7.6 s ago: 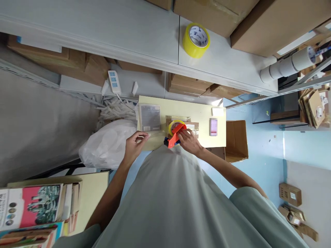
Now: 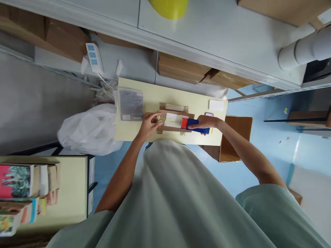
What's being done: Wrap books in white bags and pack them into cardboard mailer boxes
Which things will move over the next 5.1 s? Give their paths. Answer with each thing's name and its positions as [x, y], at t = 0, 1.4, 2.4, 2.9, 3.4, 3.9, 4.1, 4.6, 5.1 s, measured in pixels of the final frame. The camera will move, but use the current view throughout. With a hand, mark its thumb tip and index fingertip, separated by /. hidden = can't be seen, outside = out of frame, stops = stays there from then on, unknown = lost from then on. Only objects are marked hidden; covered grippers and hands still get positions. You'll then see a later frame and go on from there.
orange and blue tape dispenser: [193, 125] [206, 123] [227, 100] [224, 25] [224, 30] stops
small cardboard mailer box: [174, 120] [175, 119] [179, 121] [179, 121] [178, 120] [177, 119] [176, 119] [175, 112] [173, 116]
left hand: [161, 122]/[161, 114] [159, 117]/[157, 118] [193, 94]/[193, 86] [207, 74]/[213, 62] [157, 119]/[157, 116] [159, 116]/[159, 116] [159, 116]/[159, 116] [156, 123]/[155, 117] [153, 116]/[151, 110]
right hand: [186, 130]/[197, 132] [200, 127]/[207, 126] [224, 109]/[227, 107] [222, 43]/[229, 29] [197, 115]/[197, 113] [190, 119]/[190, 119] [192, 119]/[191, 119] [189, 128]/[189, 123] [190, 119]/[190, 116]

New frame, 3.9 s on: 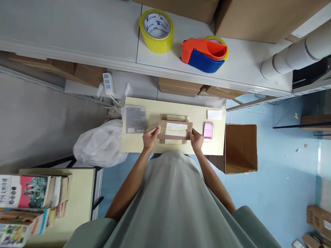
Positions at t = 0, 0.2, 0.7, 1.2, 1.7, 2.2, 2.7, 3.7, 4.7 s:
small cardboard mailer box: [176, 130] [175, 130] [173, 123] [172, 127] [175, 116] [174, 132] stops
left hand: [159, 128]/[160, 128] [159, 128]/[160, 128] [156, 135]/[156, 129] [154, 129]/[153, 123] [146, 122]/[151, 119] [164, 134]/[155, 129] [153, 130]/[150, 128] [135, 121]/[123, 121] [132, 119]/[128, 116]
right hand: [188, 129]/[189, 130] [190, 130]/[190, 129] [187, 138]/[188, 133] [187, 129]/[189, 126] [199, 125]/[194, 122] [181, 136]/[188, 133] [195, 134]/[196, 138] [198, 138]/[202, 136] [197, 132]/[199, 130]

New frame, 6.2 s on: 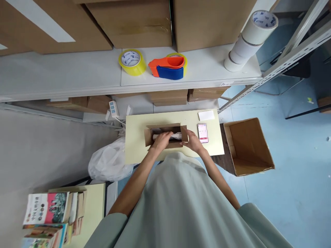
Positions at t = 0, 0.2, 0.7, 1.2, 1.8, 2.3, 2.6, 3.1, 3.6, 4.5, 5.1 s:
orange and blue tape dispenser: [169, 67] [169, 67] [169, 67] [169, 67] [169, 67] [169, 67] [169, 67] [169, 67] [169, 67] [155, 110] [144, 132]
gray book in plastic bag: [169, 136] [166, 136] [155, 134] [155, 134] hidden hidden hidden hidden hidden hidden hidden
left hand: [168, 137]/[174, 135] [163, 139]/[165, 132] [162, 147]/[150, 131] [154, 136]/[146, 122] [153, 137]/[155, 133] [154, 136]/[154, 134] [160, 135]/[154, 133] [152, 135]/[152, 136] [145, 111]/[150, 110] [106, 125]/[103, 112] [104, 139]/[108, 140]
right hand: [181, 143]/[182, 127] [180, 143]/[181, 128] [174, 147]/[176, 132] [181, 133]/[184, 127] [180, 137]/[179, 134] [179, 134]/[181, 134] [174, 134]/[179, 132] [176, 133]/[180, 136] [171, 92]/[173, 87] [152, 121]/[153, 111] [142, 141]/[140, 135]

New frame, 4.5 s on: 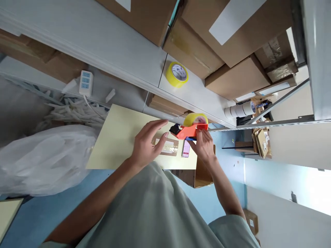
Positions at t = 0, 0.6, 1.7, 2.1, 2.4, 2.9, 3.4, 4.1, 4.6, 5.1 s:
orange and blue tape dispenser: [190, 129] [182, 146] [169, 151] [166, 150] [167, 151] [177, 151] [181, 148] [178, 148] [192, 150] [183, 149]
small cardboard mailer box: [168, 145] [168, 145] [160, 145] [159, 144] [159, 145] [164, 146] [161, 146] stops
left hand: [166, 133]/[170, 121] [157, 145]/[157, 147] [144, 141]/[144, 144] [148, 140]/[149, 141] [145, 147]/[145, 136] [152, 149]/[155, 139] [150, 149]/[152, 139] [166, 142]/[150, 133] stops
right hand: [186, 137]/[191, 129] [180, 153]/[180, 147] [164, 154]/[181, 157] [160, 152]/[177, 154] [161, 152]/[177, 154] [172, 152]/[186, 153] [178, 151]/[185, 151] [177, 150]/[179, 147] [191, 151]/[194, 150] [182, 151]/[184, 151]

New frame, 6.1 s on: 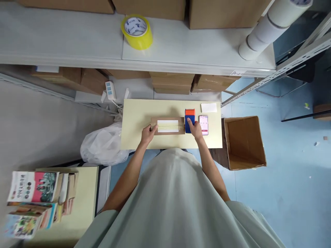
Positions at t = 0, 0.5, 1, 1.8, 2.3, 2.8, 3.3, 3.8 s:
orange and blue tape dispenser: [190, 121] [178, 133] [184, 148] [183, 139] [183, 137] [185, 135] [180, 144] [178, 144]
small cardboard mailer box: [168, 126] [158, 126] [156, 127] [157, 125] [157, 124] [157, 126] [157, 133] [158, 134]
left hand: [157, 125]/[155, 129] [148, 136]/[145, 131] [162, 131]/[160, 120] [174, 123]/[171, 113] [173, 123]/[171, 112] [173, 124]/[174, 114] [172, 132]/[175, 127] [170, 135]/[173, 132]
right hand: [187, 117]/[190, 124] [176, 131]/[178, 135] [180, 154]/[188, 148] [181, 146]/[183, 139] [180, 144]/[183, 136] [182, 141]/[185, 134] [180, 150]/[180, 144] [181, 148]/[178, 145]

